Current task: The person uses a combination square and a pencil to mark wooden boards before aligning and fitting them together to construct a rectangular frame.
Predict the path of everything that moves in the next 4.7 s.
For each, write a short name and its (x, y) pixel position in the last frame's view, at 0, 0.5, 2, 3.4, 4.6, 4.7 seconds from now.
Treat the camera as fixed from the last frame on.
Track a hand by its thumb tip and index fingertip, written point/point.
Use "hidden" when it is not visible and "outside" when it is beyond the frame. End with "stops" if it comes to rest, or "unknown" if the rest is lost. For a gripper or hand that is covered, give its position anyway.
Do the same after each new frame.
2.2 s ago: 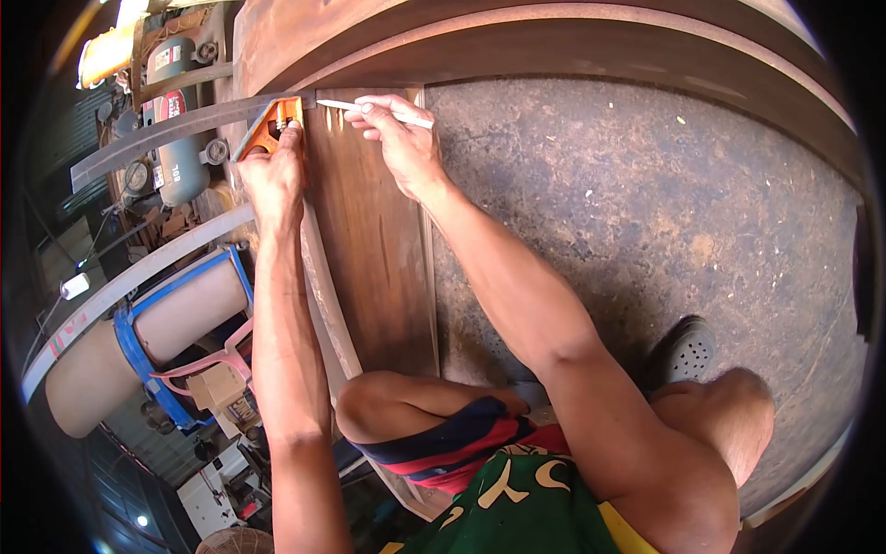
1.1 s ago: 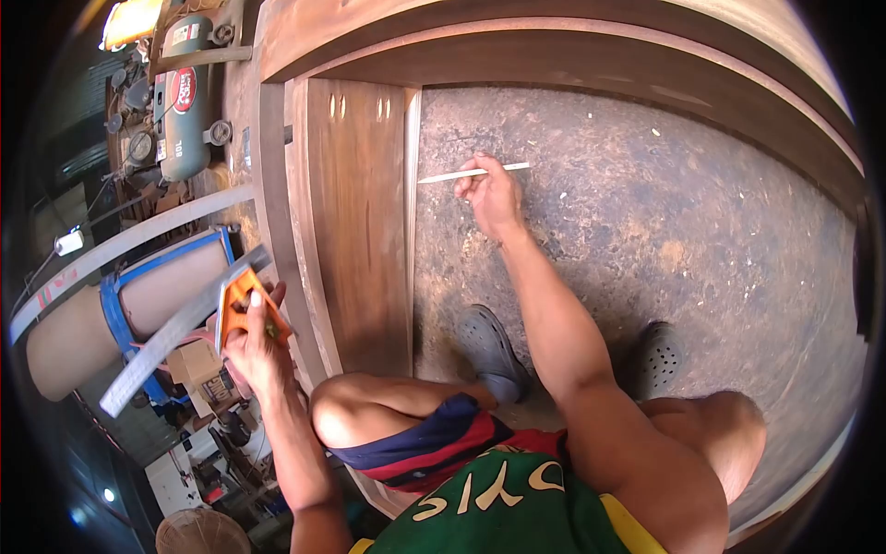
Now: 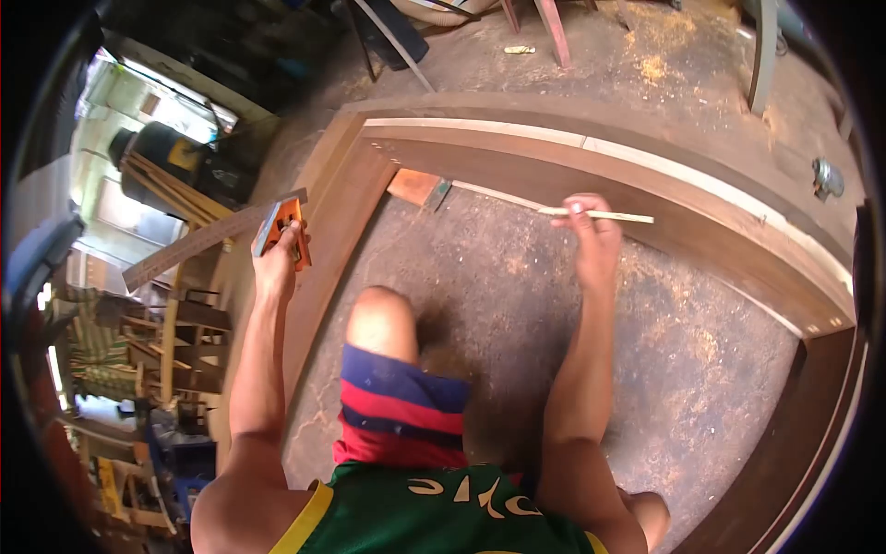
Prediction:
orange combination square: (260, 229) (341, 131) stops
white pencil: (595, 213) (328, 135) (329, 113) (353, 174) stops
left hand: (299, 216)/(296, 208) (368, 148)/(362, 146) (359, 139)/(347, 147) stops
right hand: (579, 202)/(574, 202) (320, 159)/(331, 136) (329, 127)/(340, 120) (351, 175)/(349, 164) (347, 168)/(347, 158) (350, 167)/(350, 157)

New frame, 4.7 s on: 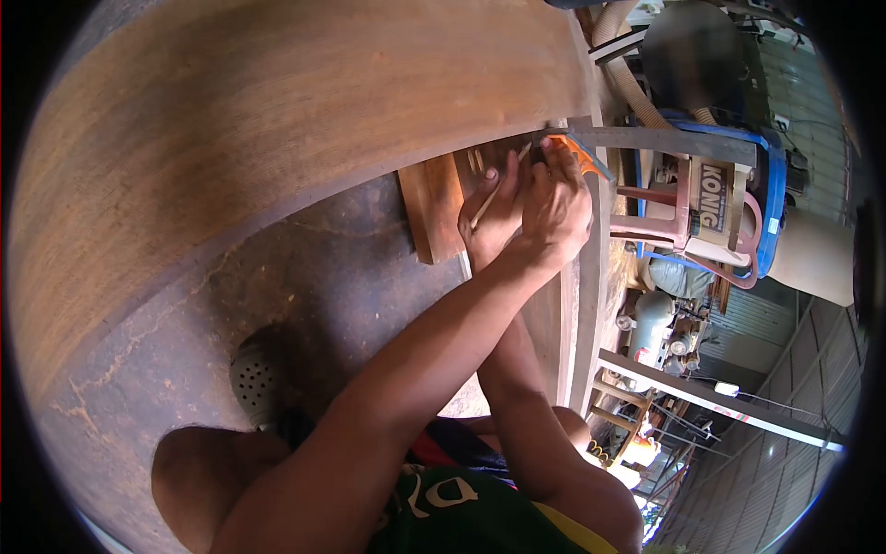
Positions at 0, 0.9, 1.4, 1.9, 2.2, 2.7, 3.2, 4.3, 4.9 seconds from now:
orange combination square: (595, 143) (599, 143) (599, 145) (597, 143) (607, 143) (656, 269) hidden hidden hidden
white pencil: (498, 187) (499, 186) (497, 179) (499, 188) (491, 207) (504, 281) (433, 101) (262, 103) (262, 103)
left hand: (579, 210)/(555, 146) (578, 211)/(554, 146) (572, 211)/(556, 143) (579, 210)/(554, 144) (583, 216)/(561, 149) (615, 293)/(623, 274) unknown
right hand: (497, 169)/(517, 155) (498, 167)/(518, 152) (495, 161)/(516, 149) (502, 166)/(521, 153) (487, 195)/(507, 173) (506, 271)/(507, 255) (381, 187)/(479, 45) (565, 480)/(694, 378) outside

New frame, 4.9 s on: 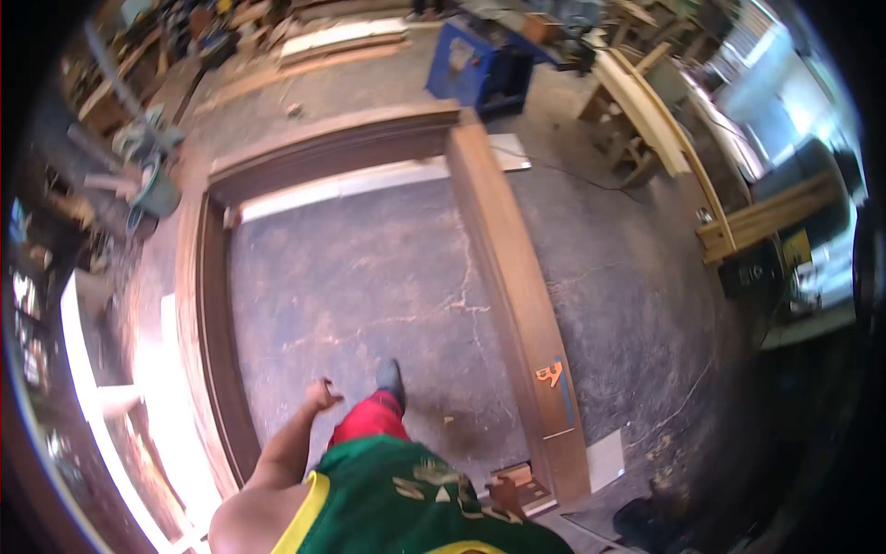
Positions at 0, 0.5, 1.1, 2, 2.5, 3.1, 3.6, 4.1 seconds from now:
long brown wooden board: (332, 126) (332, 126) (332, 126) (363, 108) (321, 19) (239, 26) (265, 77) (272, 326)
left hand: (343, 399)/(329, 383) (309, 307)/(300, 283) (308, 158)/(301, 137) (326, 112)/(337, 110) (289, 23)/(311, 41) (241, 4)/outside (276, 16)/(325, 8) (320, 266)/(351, 288)
right hand: (484, 484)/(493, 473) (467, 319)/(472, 310) (442, 164)/(453, 163) (282, 219)/(291, 235) (239, 275)/(249, 286) (192, 322)/(196, 333) (235, 274)/(240, 311) (183, 368)/(209, 379)

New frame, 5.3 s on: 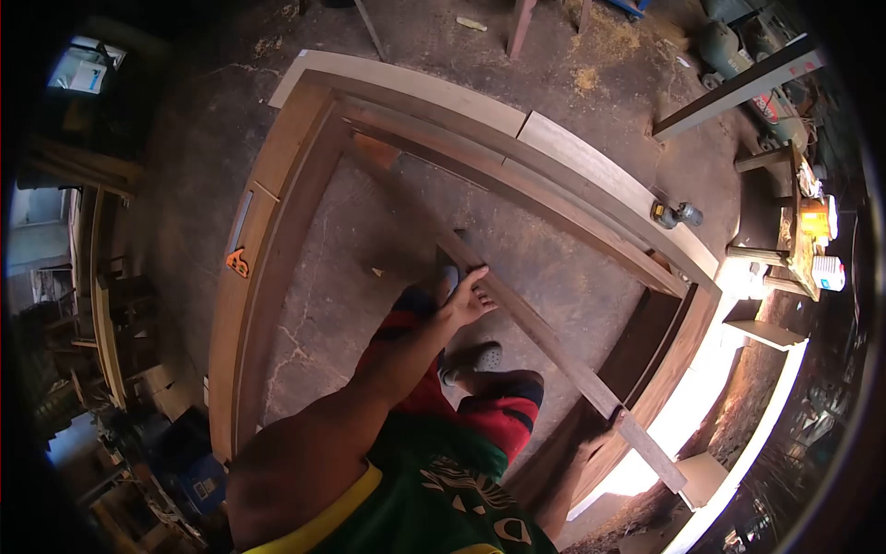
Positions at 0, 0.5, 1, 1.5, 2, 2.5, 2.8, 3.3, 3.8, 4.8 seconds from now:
long brown wooden board: (523, 316) (546, 300) (561, 269) (570, 271) (532, 247) (524, 250) (529, 256) (533, 244) (533, 243) (571, 267)
left hand: (483, 270)/(487, 273) (478, 234)/(488, 236) (492, 213)/(487, 213) (497, 211)/(494, 209) (495, 217)/(497, 215) (489, 218)/(488, 218) (489, 220)/(490, 221) (492, 209)/(493, 211) stops
right hand: (624, 416)/(617, 397) (594, 339)/(591, 336) (600, 296)/(596, 297) (609, 300)/(606, 303) (626, 310)/(621, 299) (621, 320)/(614, 310) (620, 317)/(615, 309) (625, 304)/(620, 298) (625, 303)/(620, 296) (620, 303)/(609, 304)

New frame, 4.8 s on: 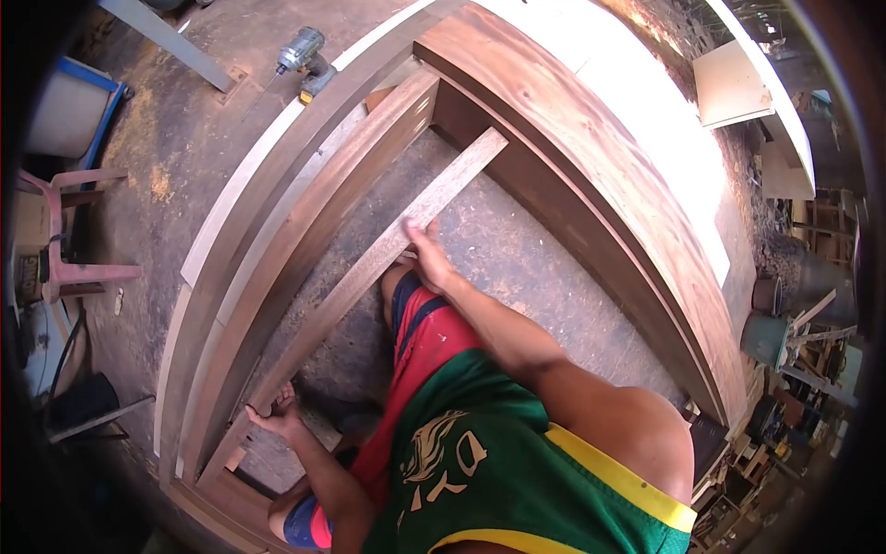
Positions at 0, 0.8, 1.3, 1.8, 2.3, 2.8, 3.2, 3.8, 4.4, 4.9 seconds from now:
long brown wooden board: (339, 302) (348, 296) (332, 298) (298, 343) (287, 359) (316, 319) (340, 294) (330, 298) (329, 308) (349, 340)
left hand: (246, 406)/(263, 387) (243, 408)/(250, 390) (237, 404)/(245, 384) (235, 403)/(244, 397) (233, 404)/(244, 396) (239, 404)/(244, 396) (233, 404)/(241, 395) (231, 401)/(239, 391) (232, 402)/(240, 393) (253, 423)/(257, 409)
right hand: (412, 222)/(427, 220) (506, 197)/(480, 204) (475, 162)/(448, 153) (439, 161)/(429, 162) (430, 161)/(421, 158) (442, 166)/(434, 165) (435, 166)/(456, 168) (443, 171)/(464, 163) (418, 175)/(429, 169) (434, 223)/(472, 218)

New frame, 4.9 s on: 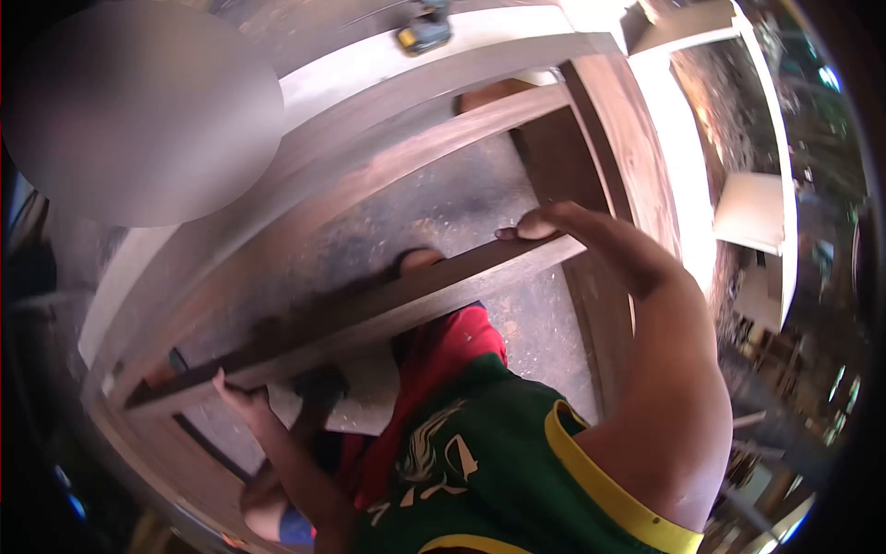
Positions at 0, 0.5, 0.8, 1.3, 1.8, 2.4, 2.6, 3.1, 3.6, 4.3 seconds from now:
long brown wooden board: (367, 316) (298, 416) (279, 413) (217, 367) (207, 335) (192, 308) (195, 305) (310, 180) (325, 172) (173, 324)
left hand: (218, 371)/(223, 353) (216, 420)/(223, 398) (195, 412)/(201, 387) (155, 388)/(164, 366) (147, 359)/(159, 348) (137, 335)/(150, 328) (135, 342)/(146, 331) (130, 328)/(146, 320) (129, 326)/(141, 317) (157, 402)/(161, 401)
right hand: (497, 232)/(524, 239) (577, 349)/(545, 289) (593, 299)/(602, 292) (576, 204)/(557, 143) (529, 184)/(506, 121) (502, 167)/(482, 98) (491, 156)/(469, 90) (492, 154)/(474, 109) (503, 147)/(483, 113) (459, 135)/(429, 91)

